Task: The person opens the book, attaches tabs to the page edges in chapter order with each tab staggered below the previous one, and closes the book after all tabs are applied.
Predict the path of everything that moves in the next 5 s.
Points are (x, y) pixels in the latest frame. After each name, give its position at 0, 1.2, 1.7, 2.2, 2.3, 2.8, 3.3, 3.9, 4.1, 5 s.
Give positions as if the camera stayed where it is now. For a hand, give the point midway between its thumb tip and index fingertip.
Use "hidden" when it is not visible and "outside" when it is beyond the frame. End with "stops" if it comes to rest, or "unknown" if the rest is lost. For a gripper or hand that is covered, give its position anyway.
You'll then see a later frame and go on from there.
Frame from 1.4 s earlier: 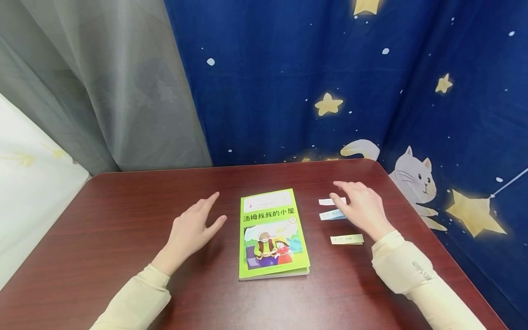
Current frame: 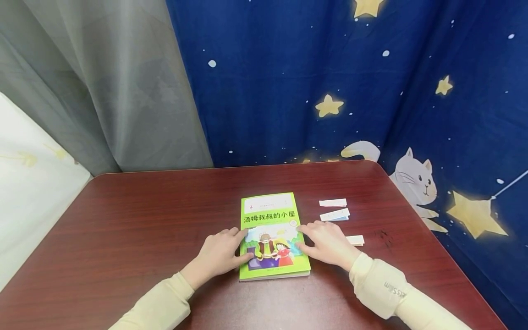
green illustrated paperback book: (273, 235) (273, 236) (273, 236) (273, 236) (273, 236) (273, 236) (273, 235) (273, 234) (272, 234) (260, 235)
left hand: (245, 246) (247, 253) (254, 262) (260, 268) (260, 269) (260, 268) (263, 267) (269, 261) (267, 256) (210, 236)

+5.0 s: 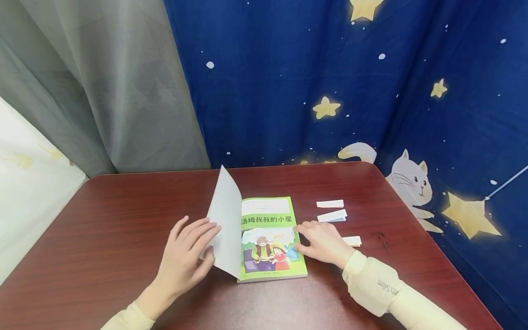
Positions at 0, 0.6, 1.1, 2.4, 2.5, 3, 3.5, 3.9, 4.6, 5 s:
green illustrated paperback book: (257, 236) (245, 237) stops
left hand: (208, 236) (200, 247) (236, 256) (253, 266) (253, 266) (253, 266) (251, 266) (250, 263) (247, 265) (247, 261)

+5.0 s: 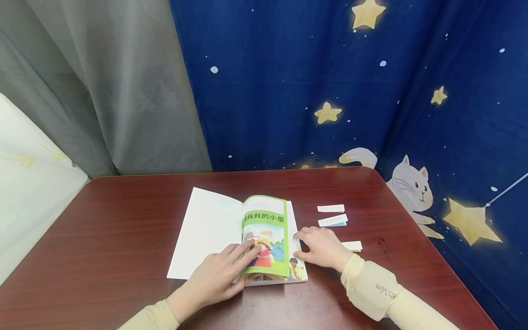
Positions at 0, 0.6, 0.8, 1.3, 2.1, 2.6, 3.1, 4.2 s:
left hand: (247, 263) (234, 249) (224, 244) (212, 246) (217, 257) (243, 263) (250, 267) (247, 267)

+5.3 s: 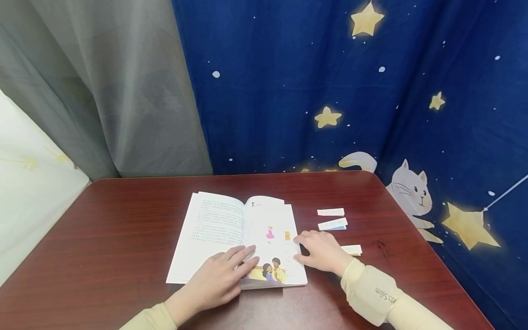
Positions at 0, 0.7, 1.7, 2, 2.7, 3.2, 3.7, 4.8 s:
left hand: (245, 269) (230, 255) (201, 247) (206, 256) (222, 255) (216, 259) (205, 259) (204, 255)
right hand: (291, 251) (291, 251) (291, 251) (291, 251) (291, 250) (288, 244) (267, 226) (233, 225)

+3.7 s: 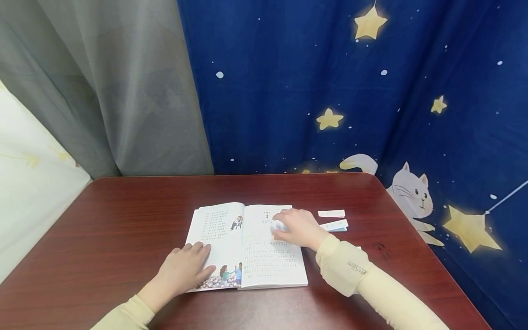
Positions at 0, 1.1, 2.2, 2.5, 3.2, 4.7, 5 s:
right hand: (268, 227) (234, 225) (231, 234) (231, 250) (231, 256) (231, 269) (230, 276)

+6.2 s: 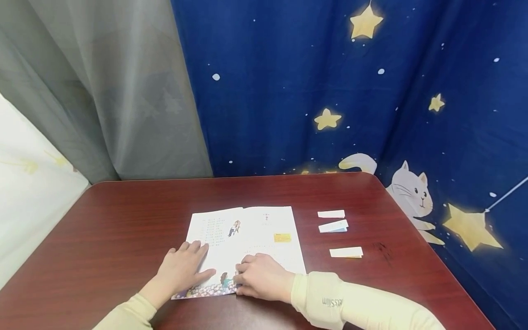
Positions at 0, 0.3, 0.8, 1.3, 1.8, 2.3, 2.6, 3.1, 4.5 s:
left hand: (206, 260) (205, 260) (205, 255) (214, 239) (237, 219) (260, 205) (277, 200) (300, 201) (316, 216)
right hand: (234, 291) (233, 289) (237, 282) (266, 255) (294, 230) (310, 217) (318, 211) (328, 208) (333, 215)

